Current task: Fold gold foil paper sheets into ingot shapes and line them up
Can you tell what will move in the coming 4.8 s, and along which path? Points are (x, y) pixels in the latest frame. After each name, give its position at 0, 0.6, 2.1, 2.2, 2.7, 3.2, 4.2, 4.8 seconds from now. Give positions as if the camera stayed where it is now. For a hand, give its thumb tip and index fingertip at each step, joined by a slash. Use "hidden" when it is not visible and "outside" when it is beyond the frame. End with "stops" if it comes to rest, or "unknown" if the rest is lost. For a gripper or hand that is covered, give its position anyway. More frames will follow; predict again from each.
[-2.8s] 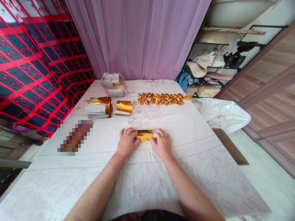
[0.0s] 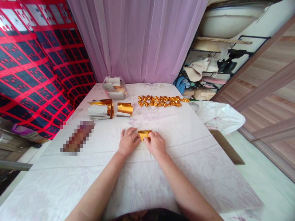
left hand: (139, 139)/(139, 139) (138, 139)/(139, 139) (144, 146)/(147, 139) (142, 146)/(145, 139) (137, 146)/(140, 140) (137, 145)/(139, 140) unknown
right hand: (146, 138)/(148, 139) (150, 137)/(149, 139) (152, 137)/(152, 137) (152, 137)/(152, 137) (153, 137)/(151, 138) (153, 137)/(151, 137) (142, 147)/(137, 147) (142, 146)/(138, 145)

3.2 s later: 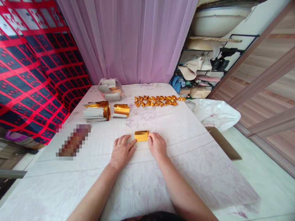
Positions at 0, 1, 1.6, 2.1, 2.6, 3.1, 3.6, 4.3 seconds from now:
right hand: (150, 137)/(149, 138) (139, 148)/(135, 148) (140, 147)/(136, 146) (141, 146)/(136, 141) stops

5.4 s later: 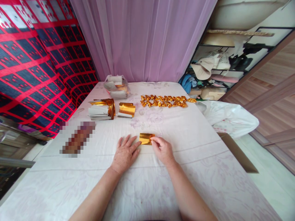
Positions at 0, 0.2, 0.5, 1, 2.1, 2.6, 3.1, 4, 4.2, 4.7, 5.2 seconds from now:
right hand: (153, 141)/(149, 140) (155, 141)/(152, 141) (153, 144)/(150, 143) (152, 144)/(150, 143) (154, 143)/(149, 142) (152, 143)/(149, 142) (151, 145)/(147, 142) (151, 144)/(148, 144) (150, 144)/(148, 144) (150, 143)/(148, 139) (151, 143)/(154, 132)

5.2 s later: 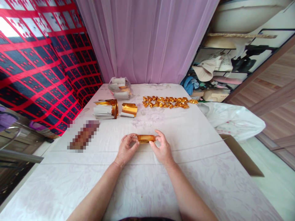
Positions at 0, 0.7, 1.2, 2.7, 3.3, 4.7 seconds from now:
gold foil paper sheet: (146, 139) (147, 137) (142, 133) (145, 142) stops
right hand: (152, 141)/(155, 131) (151, 141)/(152, 139) (149, 144)/(146, 141) (152, 141)/(152, 134) (158, 150)/(149, 146) (151, 153)/(149, 148)

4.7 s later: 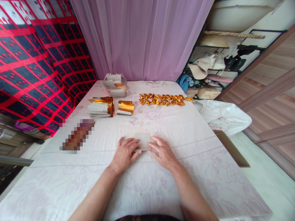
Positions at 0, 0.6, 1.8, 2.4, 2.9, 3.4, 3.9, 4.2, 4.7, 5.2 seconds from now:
left hand: (140, 152)/(140, 149) (139, 144)/(139, 142) (139, 145)/(141, 145) (139, 146)/(141, 146) (139, 149)/(141, 145) (141, 156)/(142, 148) stops
right hand: (149, 150)/(147, 145) (151, 143)/(150, 145) stops

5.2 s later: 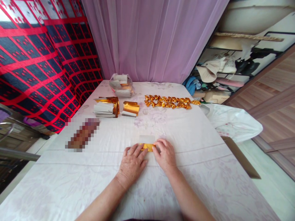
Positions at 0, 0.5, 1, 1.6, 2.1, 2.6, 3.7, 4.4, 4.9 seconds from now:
left hand: (145, 159)/(147, 150) (145, 159)/(147, 150) (145, 159)/(147, 150) (146, 159)/(147, 150) (146, 159)/(150, 151) (143, 159)/(146, 151) (138, 159)/(141, 151) (138, 158)/(142, 151) (140, 159)/(144, 152)

